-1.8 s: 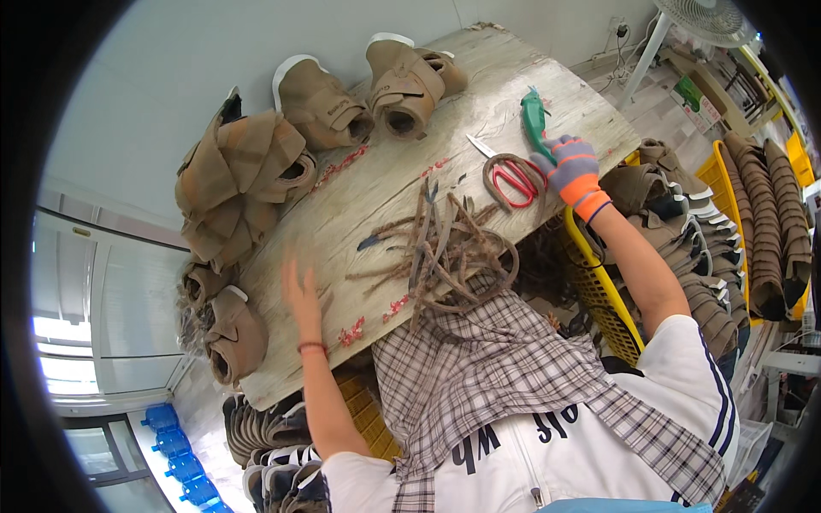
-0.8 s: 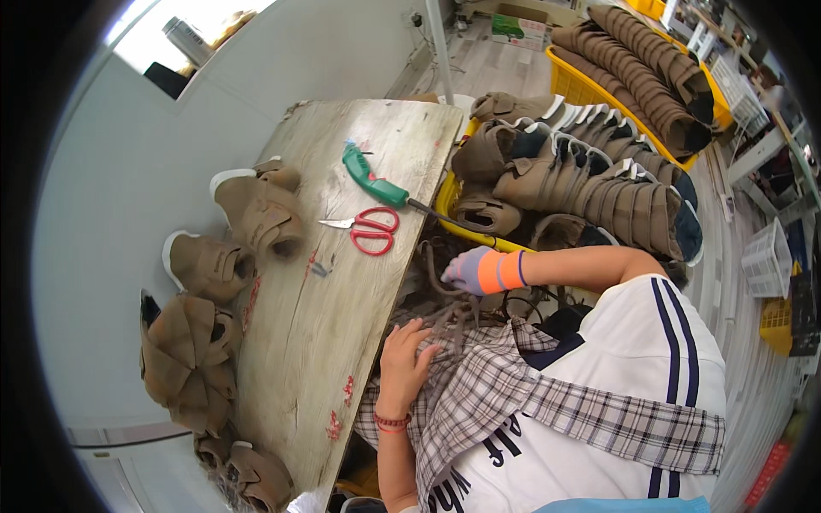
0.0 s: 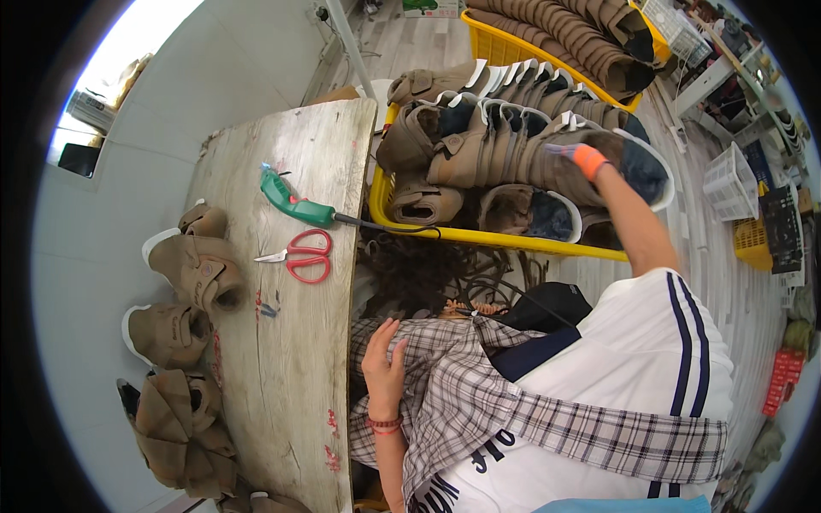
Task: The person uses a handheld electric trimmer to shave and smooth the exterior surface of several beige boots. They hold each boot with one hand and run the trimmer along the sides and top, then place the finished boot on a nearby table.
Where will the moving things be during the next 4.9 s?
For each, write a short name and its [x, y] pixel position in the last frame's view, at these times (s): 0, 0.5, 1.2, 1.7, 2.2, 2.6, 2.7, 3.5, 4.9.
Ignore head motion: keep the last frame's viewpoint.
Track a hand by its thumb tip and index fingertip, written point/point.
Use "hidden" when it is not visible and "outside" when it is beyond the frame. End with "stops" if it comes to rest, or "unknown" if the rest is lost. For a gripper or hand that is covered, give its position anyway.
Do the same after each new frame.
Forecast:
green electric trimmer: [290, 203] [290, 203] [290, 203] [290, 203] [290, 203] [290, 203] [290, 203] [290, 203] [270, 230]
small stack of beige boot uppers: [616, 167] [605, 184] [340, 258] [249, 364] [266, 376] [263, 389] [266, 393] [256, 421] [272, 511]
long stack of beige boot uppers: [500, 151] [500, 151] [500, 151] [516, 149] [514, 161] [508, 137] [493, 134] [231, 251] [192, 343]
left hand: [401, 343]/[395, 325] [401, 327]/[399, 314] [339, 385]/[315, 353] [293, 469]/[274, 448] [300, 467]/[282, 448] [305, 462]/[290, 456] [310, 458]/[294, 456] [288, 469]/[276, 459] outside
right hand: [558, 146]/[554, 149] [584, 164]/[582, 161] [384, 348]/[358, 317] [544, 128]/[526, 122] [522, 151]/[527, 166] [544, 135]/[530, 130] [544, 131]/[529, 125] [227, 203]/[237, 190] [297, 269]/[286, 240]

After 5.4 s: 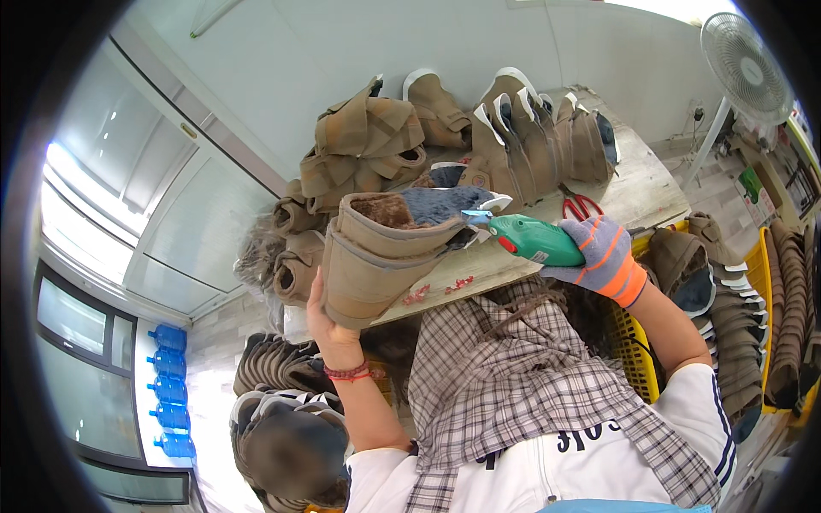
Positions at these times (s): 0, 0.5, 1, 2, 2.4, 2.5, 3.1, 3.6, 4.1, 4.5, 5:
green electric trimmer: [532, 240] [533, 250] [519, 250] [484, 215] [486, 207] [491, 199] [579, 172] [527, 208] [524, 228] [526, 231] [521, 217]
small stack of beige boot uppers: [391, 253] [409, 249] [401, 231] [373, 208] [386, 209] [400, 212] [383, 91] [357, 126] stops
beige boot upper: hidden hidden hidden hidden hidden hidden [432, 195] [384, 190] [394, 206] [410, 205] [416, 176]
left hand: [315, 276]/[330, 254] [330, 264]/[347, 244] [330, 274]/[345, 246] [427, 280]/[426, 267] [436, 296]/[440, 281] [435, 302]/[442, 287] [406, 116]/[394, 116] [316, 188]/[328, 174] [331, 207]/[342, 194] [350, 200]/[364, 187] [360, 189]/[374, 164]
right hand: [549, 275]/[566, 227] [551, 283]/[565, 235] [533, 287]/[549, 238] [489, 252]/[503, 220] [495, 238]/[503, 228] [499, 226]/[504, 224] [582, 188]/[585, 194] [532, 240]/[545, 211] [529, 260]/[547, 228] [533, 262]/[549, 226] [528, 254]/[545, 218]

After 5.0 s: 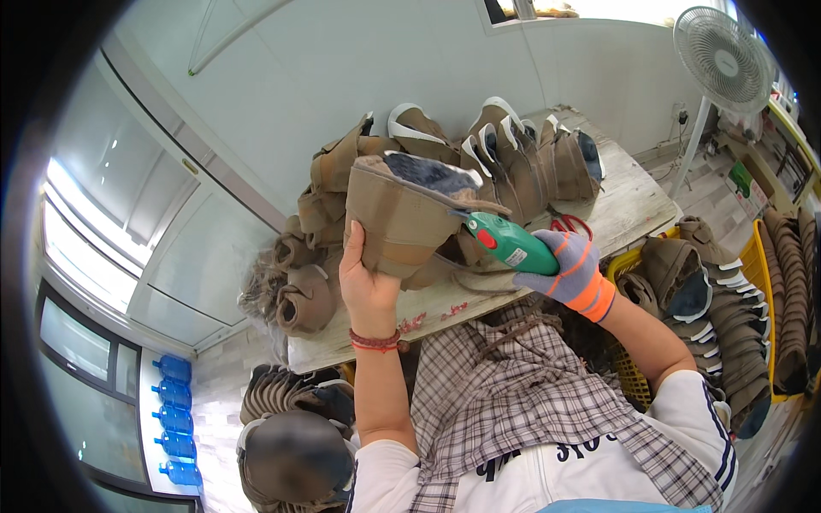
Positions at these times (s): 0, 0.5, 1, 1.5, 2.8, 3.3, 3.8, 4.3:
green electric trimmer: [509, 244] [500, 230] [497, 214] [534, 198] [506, 274] [495, 288] [489, 294] [469, 300]
beige boot upper: [404, 212] [408, 194] [403, 184] [411, 144] [480, 110] stops
beige boot upper: [430, 273] [430, 273] [430, 273] [430, 273] [362, 280] [375, 288] [390, 284] [374, 287]
left hand: [351, 226]/[364, 201] [406, 237]/[397, 205] [444, 257]/[444, 244] [436, 213]/[424, 196] [316, 293]/[329, 278] [323, 296]/[337, 282] [339, 291]/[352, 277] [344, 321]/[349, 294]
right hand: [518, 280]/[533, 243] [505, 269]/[518, 230] [502, 248]/[513, 226] [538, 221]/[542, 221] [516, 302]/[530, 272] [510, 314]/[522, 280] [501, 321]/[511, 284] [482, 333]/[488, 297]

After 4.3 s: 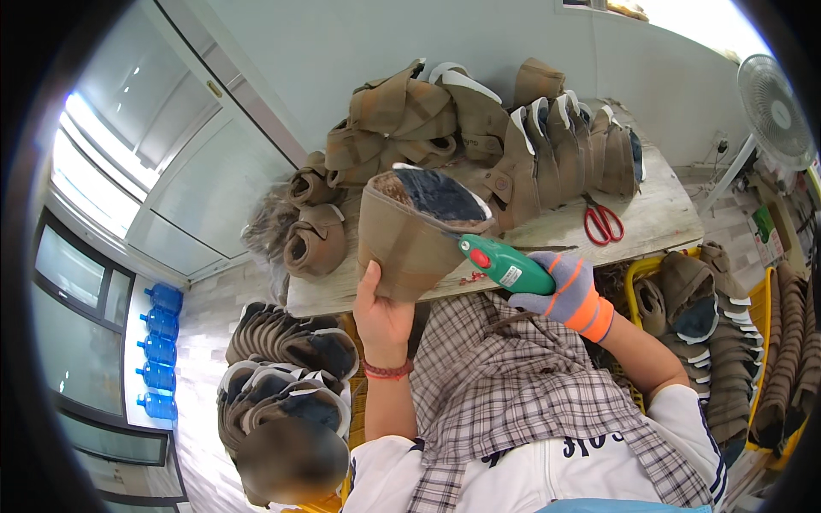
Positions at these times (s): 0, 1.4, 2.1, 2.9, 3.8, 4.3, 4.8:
green electric trimmer: [505, 265] [507, 231] [620, 213] [578, 224] [520, 256] [507, 260] [502, 257]
beige boot upper: [413, 231] [428, 226] [390, 245] stops
beige boot upper: [513, 180] [513, 180] [513, 180] [438, 196] [413, 212] [400, 216] [406, 207]
left hand: [369, 264]/[378, 236] [458, 311]/[459, 290] [554, 306]/[563, 283] [382, 196]/[395, 188] [340, 219]/[358, 208] [331, 239]/[340, 219] [388, 276]/[379, 240]
right hand: [513, 303]/[524, 266] [513, 263]/[523, 246] [616, 232]/[618, 229] [570, 249]/[590, 231] [524, 286]/[544, 252] [510, 294]/[528, 252] [504, 299]/[521, 259]

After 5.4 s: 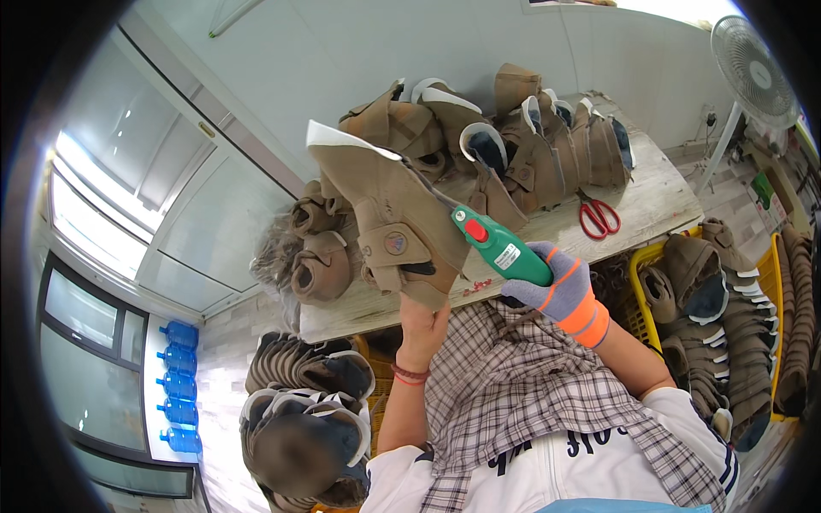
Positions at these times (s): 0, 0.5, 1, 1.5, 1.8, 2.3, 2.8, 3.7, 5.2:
green electric trimmer: [500, 249] [506, 245] [593, 196] [606, 211] [619, 210] [619, 208] [619, 217] [622, 212] [528, 256]
beige boot upper: [380, 276] [380, 276] [380, 276] [380, 276] [380, 276] [382, 249] [391, 268] stops
beige boot upper: [398, 218] [424, 239] [362, 195] [434, 193] stops
beige boot upper: [490, 177] [490, 177] [490, 177] [490, 177] [490, 177] [490, 177] [490, 177] [490, 177] [425, 214]
left hand: [443, 297]/[446, 281] [461, 314]/[470, 299] [378, 253]/[369, 244] [429, 268]/[432, 253] [477, 285]/[476, 291] [378, 229]/[379, 225] [403, 258]/[396, 244] [481, 256]/[475, 249] [360, 215]/[381, 202]
right hand: [503, 291]/[520, 251] [513, 284]/[521, 257] [591, 228]/[594, 220] [605, 238]/[605, 235] [617, 236]/[616, 233] [621, 226]/[617, 237] [621, 236]/[618, 246] [619, 234]/[620, 235] [531, 287]/[550, 252]

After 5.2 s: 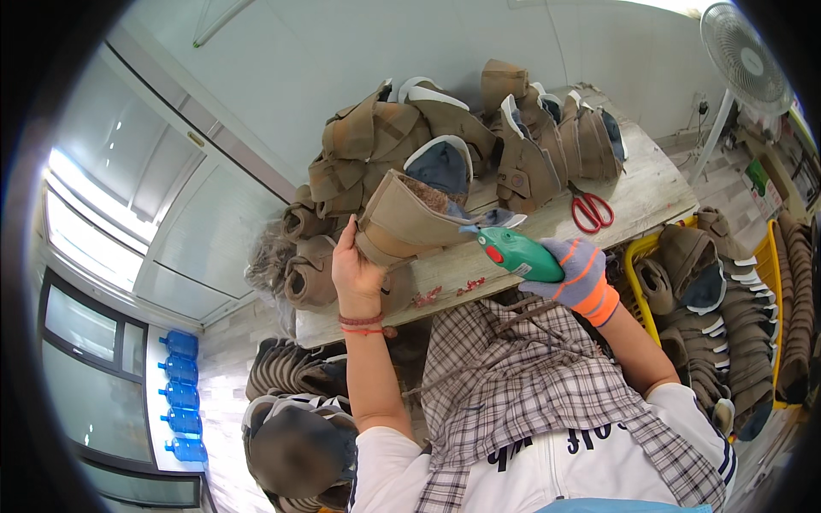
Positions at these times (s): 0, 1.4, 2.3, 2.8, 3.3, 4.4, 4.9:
green electric trimmer: [520, 254] [512, 239] [519, 237] [528, 225] [591, 195] [550, 241] [540, 248]
beige boot upper: [410, 218] [418, 210] [429, 203] [457, 214] [355, 210] [339, 209] [339, 209]
beige boot upper: [526, 160] [526, 160] [526, 160] [526, 160] [526, 160] [420, 199] [431, 204]
left hand: [349, 220]/[370, 205] [446, 278]/[450, 261] [451, 289]/[458, 274] [459, 307]/[474, 289] [374, 265]/[360, 253] [352, 188]/[378, 179] [373, 192]/[398, 183]
right hand: [525, 286]/[543, 249] [513, 274]/[528, 247] [517, 271]/[538, 245] [526, 259]/[540, 239] [585, 221]/[592, 217] [551, 268]/[571, 244] [541, 276]/[559, 249]

